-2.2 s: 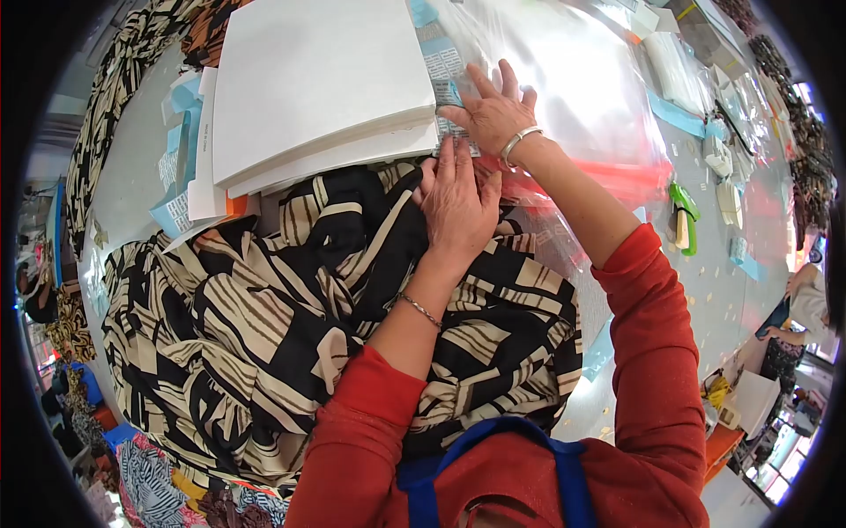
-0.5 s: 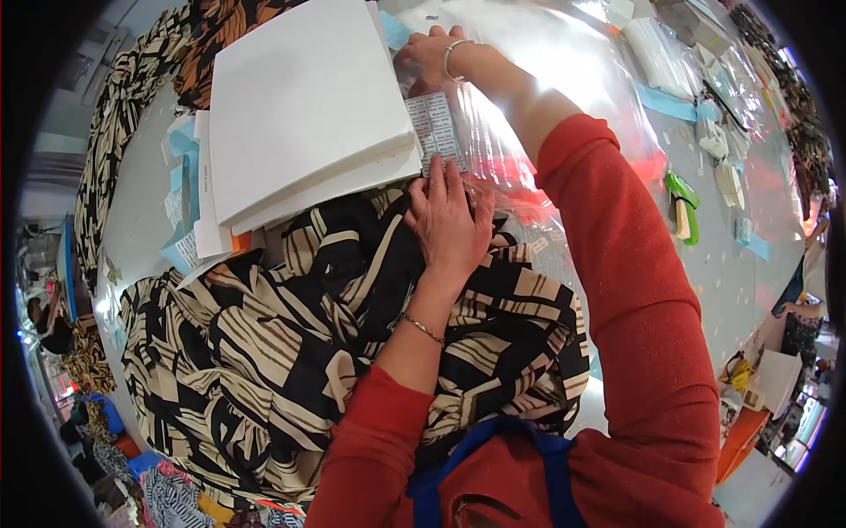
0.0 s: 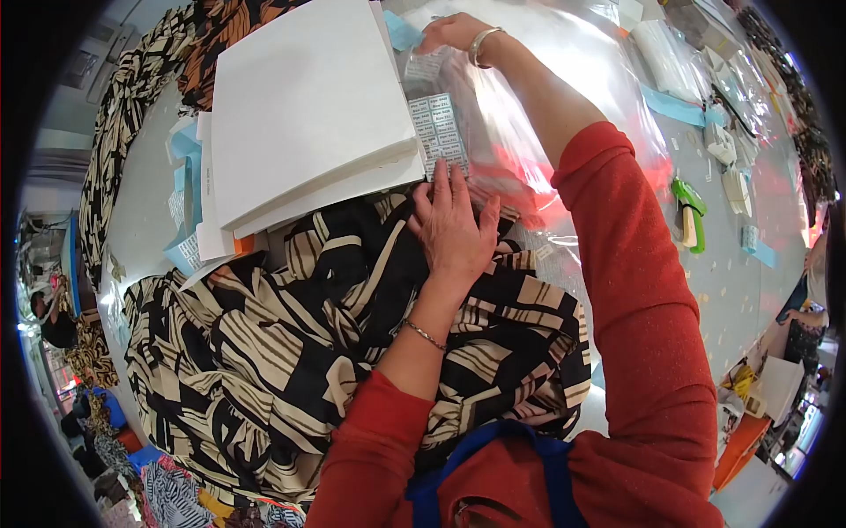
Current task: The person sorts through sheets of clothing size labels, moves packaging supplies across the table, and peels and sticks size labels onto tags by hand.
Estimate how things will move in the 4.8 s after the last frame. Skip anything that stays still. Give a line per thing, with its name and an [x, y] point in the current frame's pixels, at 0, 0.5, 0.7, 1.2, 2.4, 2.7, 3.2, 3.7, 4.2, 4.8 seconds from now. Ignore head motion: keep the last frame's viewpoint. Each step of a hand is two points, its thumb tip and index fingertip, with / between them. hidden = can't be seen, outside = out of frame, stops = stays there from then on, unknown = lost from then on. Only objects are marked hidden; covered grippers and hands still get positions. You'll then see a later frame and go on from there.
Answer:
stack of clear zip bags with red seals: [549, 106] [551, 108] [548, 113] [528, 116] [537, 115] stops
blue sheet of 3XL size labels: [400, 30] [400, 30] [400, 30] [400, 30] hidden hidden [395, 16] outside [461, 56] [482, 131]
small blue scrap of size labels: [426, 59] [456, 17] [458, 21] hidden hidden hidden hidden hidden [504, 114] [527, 200]
left hand: [495, 202]/[455, 171] [494, 204]/[467, 172] [494, 203]/[467, 174] [494, 201]/[460, 172] [489, 214]/[471, 177] [487, 217]/[471, 181] [490, 216]/[472, 182] [500, 217]/[474, 180] [470, 203]/[470, 182] [431, 171]/[472, 169]
right hand: [417, 51]/[419, 44] outside [437, 20]/[427, 29] [460, 38]/[482, 41] [393, 37]/[397, 25] [406, 38]/[408, 34] [397, 34]/[405, 24] outside [490, 58]/[458, 31] [524, 139]/[477, 121]

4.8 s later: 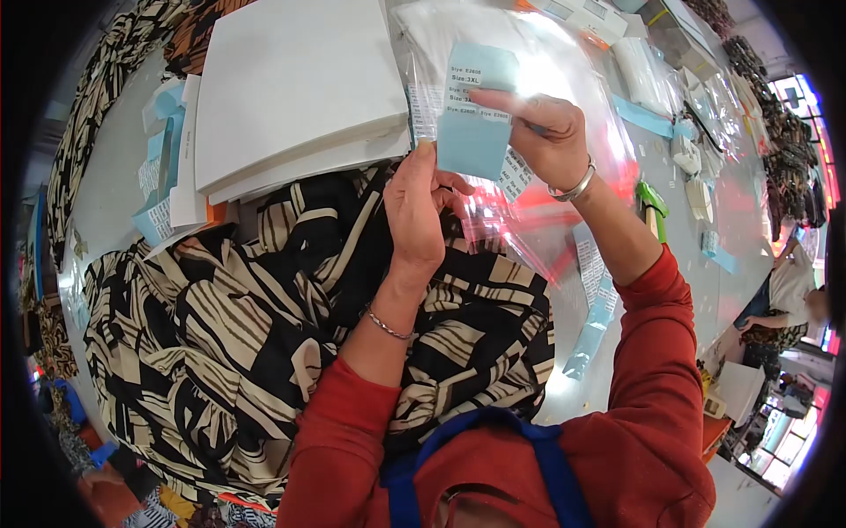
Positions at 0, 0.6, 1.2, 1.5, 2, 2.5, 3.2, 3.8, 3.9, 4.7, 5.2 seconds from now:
blue sheet of 3XL size labels: [476, 112] [472, 121] [472, 128] [471, 132] [470, 135] [457, 133] [461, 144] [463, 148] [463, 145] [470, 175] [447, 167]
small blue scrap of size labels: [516, 174] [511, 173] [510, 172] [512, 171] [514, 171] [546, 141] [466, 125] [458, 167] [452, 166] [465, 196] [446, 183]
left hand: [422, 145]/[459, 148] [441, 163]/[472, 152] [445, 173]/[466, 153] [448, 176]/[468, 157] [455, 174]/[470, 153] [459, 160]/[468, 143] [459, 160]/[474, 147] [457, 167]/[472, 164] [460, 171]/[472, 168] [468, 197]/[473, 193] [453, 187]/[463, 183]
right hand: [510, 125]/[474, 101] [510, 128]/[469, 103] [509, 127]/[468, 104] [512, 125]/[469, 106] [513, 128]/[473, 106] [560, 94]/[543, 62] [496, 136]/[494, 89] [493, 28]/[494, 22] [462, 7]/outside outside [472, 18]/outside

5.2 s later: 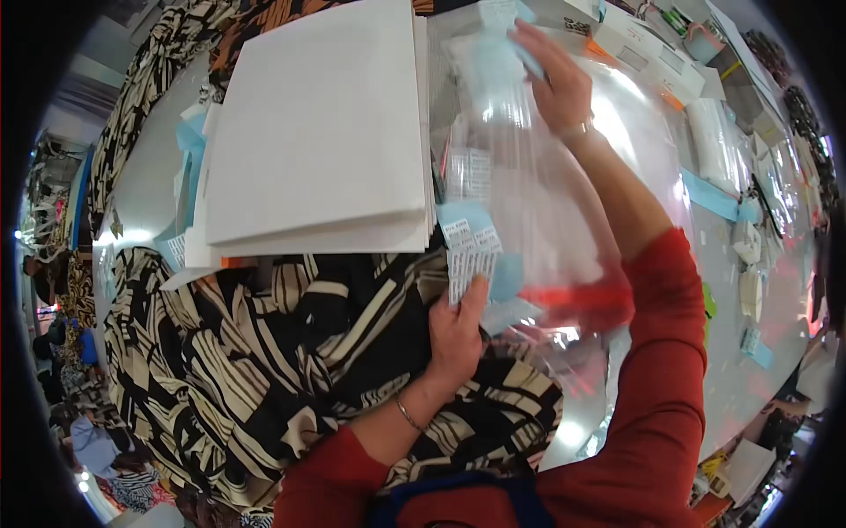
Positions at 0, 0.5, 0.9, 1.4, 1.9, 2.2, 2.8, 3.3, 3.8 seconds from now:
blue sheet of 3XL size labels: [476, 257] [472, 269] [479, 265] [485, 270] [485, 268] [485, 268] [483, 266] [488, 286] [510, 298]
long blue strip of XL size labels: [500, 46] [513, 313] [528, 355] [532, 369] [534, 369] [535, 369] [535, 368] [545, 392] [539, 405]
left hand: [479, 282]/[494, 274] [487, 281]/[517, 274] [491, 284]/[532, 274] [493, 287]/[539, 278] [494, 287]/[540, 278] [494, 288]/[539, 277] [493, 284]/[535, 271] [512, 295]/[533, 285] [530, 312]/[542, 294]
right hand: [529, 65]/[513, 33] [522, 407]/[521, 380] [529, 454]/[523, 408] [526, 445]/[518, 418] [528, 451]/[518, 415] [529, 452]/[517, 415] [530, 449]/[516, 418] [536, 440]/[514, 431] [567, 389]/[593, 344]

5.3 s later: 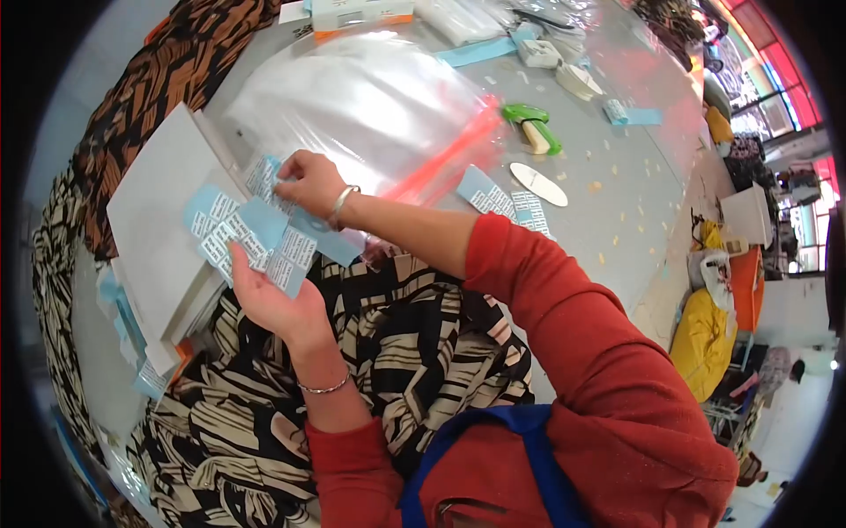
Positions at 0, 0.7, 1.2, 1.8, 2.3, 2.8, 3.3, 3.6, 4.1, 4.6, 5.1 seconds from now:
blue sheet of 3XL size labels: [245, 238] [266, 225] [317, 210] [325, 209] [327, 211] [328, 211] [323, 209] [309, 211] [372, 219] [410, 232] [415, 226]
long blue strip of XL size labels: [297, 209] [269, 169] [288, 199] stops
long blue strip of 4XL size labels: [476, 53] [476, 53] [476, 53] [476, 53] [460, 53] [471, 51] [513, 31] [503, 33] [416, 119] [407, 144] [387, 157]
left hand: [230, 248]/[237, 222] [250, 236]/[254, 213] [303, 217]/[314, 198] [318, 214]/[326, 200] [320, 217]/[328, 204] [321, 215]/[331, 203] [318, 216]/[327, 205] [302, 219]/[315, 200] [354, 227]/[346, 184] [399, 247]/[400, 204] [407, 243]/[408, 212]
right hand: [278, 191]/[285, 178] [261, 172]/[261, 137] [450, 61]/[464, 60] [456, 54]/[456, 44] [456, 68]/[455, 50] [456, 72]/[453, 52] [495, 37]/[507, 34] outside/[484, 3] [431, 64]/[389, 79] [416, 81]/[368, 101] [399, 88]/[337, 126]

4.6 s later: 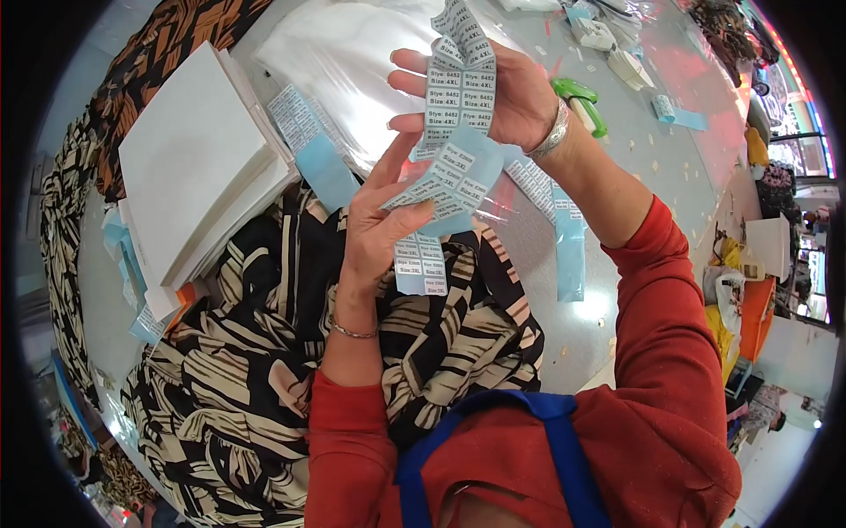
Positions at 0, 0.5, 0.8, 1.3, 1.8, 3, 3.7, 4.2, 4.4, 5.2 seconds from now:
blue sheet of 3XL size labels: [443, 191] [449, 186] [454, 182] [455, 178] [462, 181] [464, 226] [572, 383] [587, 420] [572, 437] [611, 415]
long blue strip of 4XL size labels: [460, 87] [439, 97] [444, 88] [459, 85] [472, 91] [533, 145] [680, 321] [633, 459] [611, 475] [645, 398]
left hand: [428, 206]/[435, 159] [438, 203]/[442, 169] [438, 201]/[444, 172] [442, 200]/[448, 175] [455, 204]/[454, 184] [469, 207]/[462, 181] [596, 345]/[599, 316] [604, 420]/[602, 399] [585, 435]/[594, 419] [593, 408]/[610, 396]
right hand: [470, 30]/[414, 43] [449, 34]/[375, 66] [449, 38]/[374, 70] [464, 26]/[383, 67] [488, 24]/[432, 49] [512, 194]/[509, 163] [616, 359]/[658, 296] [588, 443]/[577, 394] [571, 440]/[556, 428] [624, 398]/[598, 373]

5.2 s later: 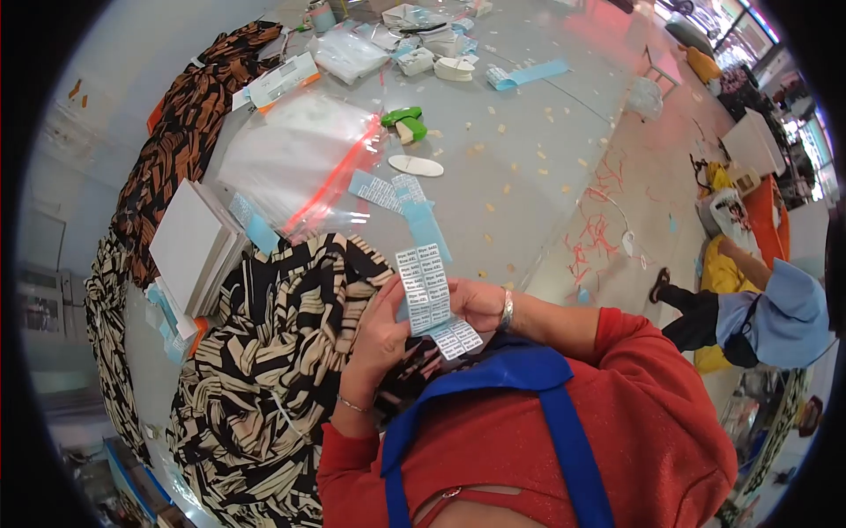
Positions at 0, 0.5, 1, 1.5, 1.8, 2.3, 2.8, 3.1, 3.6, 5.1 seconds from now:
blue sheet of 3XL size labels: [443, 327] [479, 162] [485, 118] [458, 138] [471, 154] [474, 154] [476, 154] [476, 152] [468, 143] [391, 220]
long blue strip of 4XL size labels: [426, 290] [475, 153] [516, 145] [490, 157] [495, 172] [494, 168] [491, 167] [493, 167] [495, 161] [434, 216]
left hand: [412, 320]/[424, 307] [472, 189]/[480, 181] [485, 121]/[462, 119] [460, 133]/[463, 139] [471, 147]/[471, 160] [476, 150]/[474, 160] [476, 151]/[475, 159] [475, 148]/[475, 154] [471, 147]/[470, 150] [394, 219]/[384, 217]
right hand: [438, 306]/[408, 292] [484, 158]/[457, 144] [490, 118]/[481, 118] [476, 82]/[468, 78] [478, 46]/[484, 40] [470, 48]/[478, 46] [477, 36]/[483, 30] [446, 47]/[439, 38] [489, 139]/[475, 121] [487, 222]/[476, 215]

